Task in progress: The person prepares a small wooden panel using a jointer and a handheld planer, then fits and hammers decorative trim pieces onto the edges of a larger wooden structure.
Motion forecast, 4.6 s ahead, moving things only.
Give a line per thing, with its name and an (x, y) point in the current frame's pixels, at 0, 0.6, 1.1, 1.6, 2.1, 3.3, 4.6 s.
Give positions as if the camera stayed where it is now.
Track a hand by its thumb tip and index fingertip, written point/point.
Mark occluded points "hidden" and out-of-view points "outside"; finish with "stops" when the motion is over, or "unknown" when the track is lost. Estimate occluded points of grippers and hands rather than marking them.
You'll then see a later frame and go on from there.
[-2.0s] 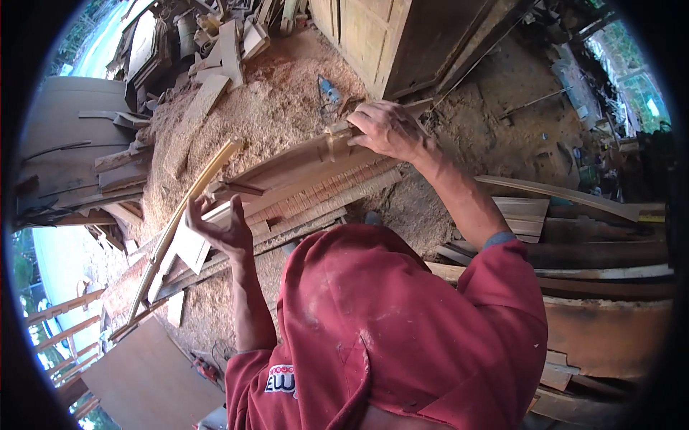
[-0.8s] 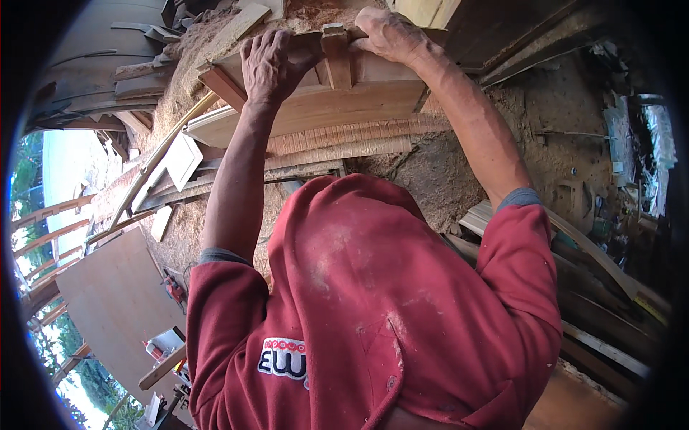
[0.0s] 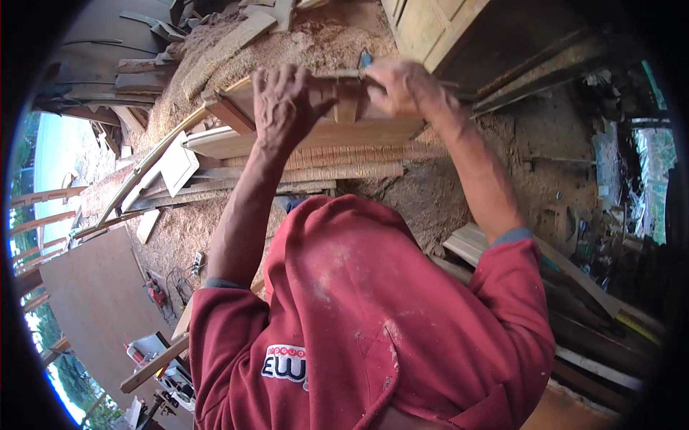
small square raised wooden panel: (396, 105) (455, 118) (480, 141) (449, 145) (436, 143) (321, 193) (256, 218)
larger rectangular wooden panel: (291, 105) (280, 130) (265, 126) (256, 129) (276, 125) stops
wooden door frame with cross rails: (312, 132) (319, 150) (314, 141) (306, 142) (295, 143) stops
left hand: (337, 97)/(311, 79) (352, 124)/(341, 113) (343, 129)/(343, 86) (347, 119)/(339, 76) (372, 141)/(363, 120) (270, 199)/(279, 203) (200, 242)/(207, 238)
right hand: (373, 84)/(375, 75) (460, 103)/(464, 96) (517, 102)/(514, 105) (498, 99)/(490, 100) (492, 102)/(477, 99) outside/(582, 410) (441, 130)/(422, 119)

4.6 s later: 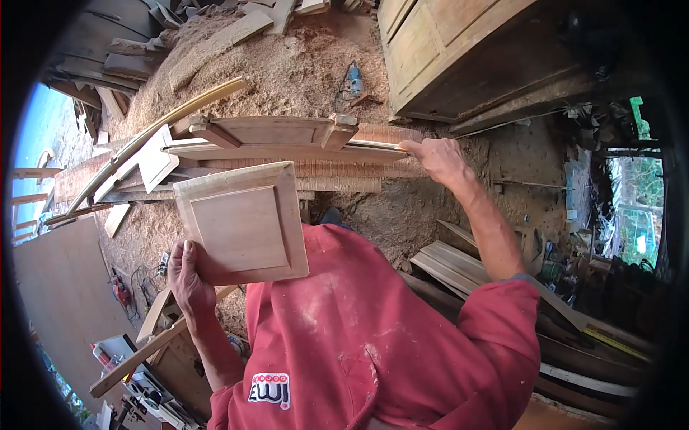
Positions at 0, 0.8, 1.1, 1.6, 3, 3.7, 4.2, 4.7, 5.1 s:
small square raised wooden panel: (241, 225) (256, 226) (256, 223) (255, 221) (167, 227) (135, 252) (135, 249) (147, 259) (176, 231)
orange pencil: (407, 149) (421, 142) (425, 143) (425, 140) (260, 212) (205, 241) (211, 243) (236, 191) (557, 368)
left hand: (182, 244)/(189, 241) (199, 243)/(208, 244) (200, 242)/(206, 241) (201, 236)/(208, 230) (172, 255)/(170, 236) (164, 268)/(157, 248) (168, 264)/(154, 251) (167, 285)/(162, 275) (169, 278)/(167, 257)
right hand: (425, 151)/(409, 139) (397, 155)/(399, 153) (396, 157)/(398, 152) (399, 153)/(400, 150) (261, 216)/(258, 211) (195, 237)/(195, 237) (193, 234)/(193, 236) (236, 183)/(223, 169) unknown

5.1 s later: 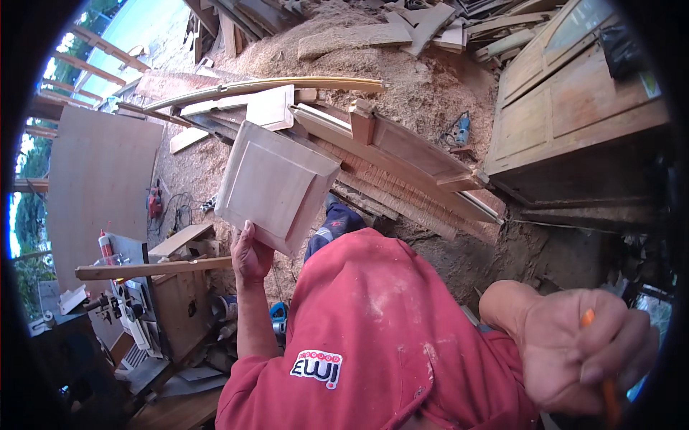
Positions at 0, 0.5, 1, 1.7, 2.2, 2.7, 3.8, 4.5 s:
small square raised wooden panel: (276, 187) (295, 210) (293, 195) (244, 130) (251, 132) (250, 146) (308, 175) (251, 135)
small square raised wooden panel: (270, 107) (270, 107) (270, 107) (270, 107) (256, 105) hidden (320, 171) hidden
left hand: (247, 224)/(251, 204) (250, 224)/(260, 213) (253, 203)/(266, 198) (242, 120)/(248, 127) (239, 123)/(241, 127) (231, 160)/(234, 159) (292, 176)/(313, 148) (227, 134)/(235, 132)

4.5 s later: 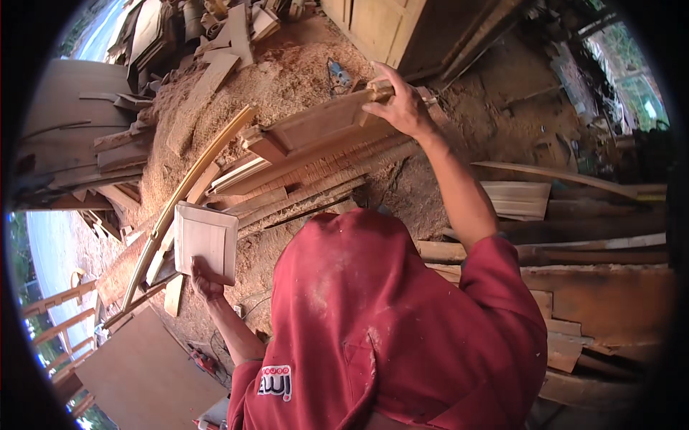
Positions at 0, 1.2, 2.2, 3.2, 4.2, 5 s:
small square raised wooden panel: (206, 243) (196, 242) (203, 206) (191, 212) stops
larger rectangular wooden panel: (320, 123) (319, 123) (322, 128) (319, 125) (301, 120) (352, 3)
left hand: (191, 261)/(194, 254) (186, 257)/(188, 253) (196, 230)/(207, 242) (282, 142)/(266, 129) (291, 142)/(272, 133) (290, 138)/(261, 113)
right hand: (367, 106)/(376, 65) (372, 100)/(367, 80) (372, 107)/(365, 93) (365, 111)/(348, 94) (300, 125)/(298, 117) outside

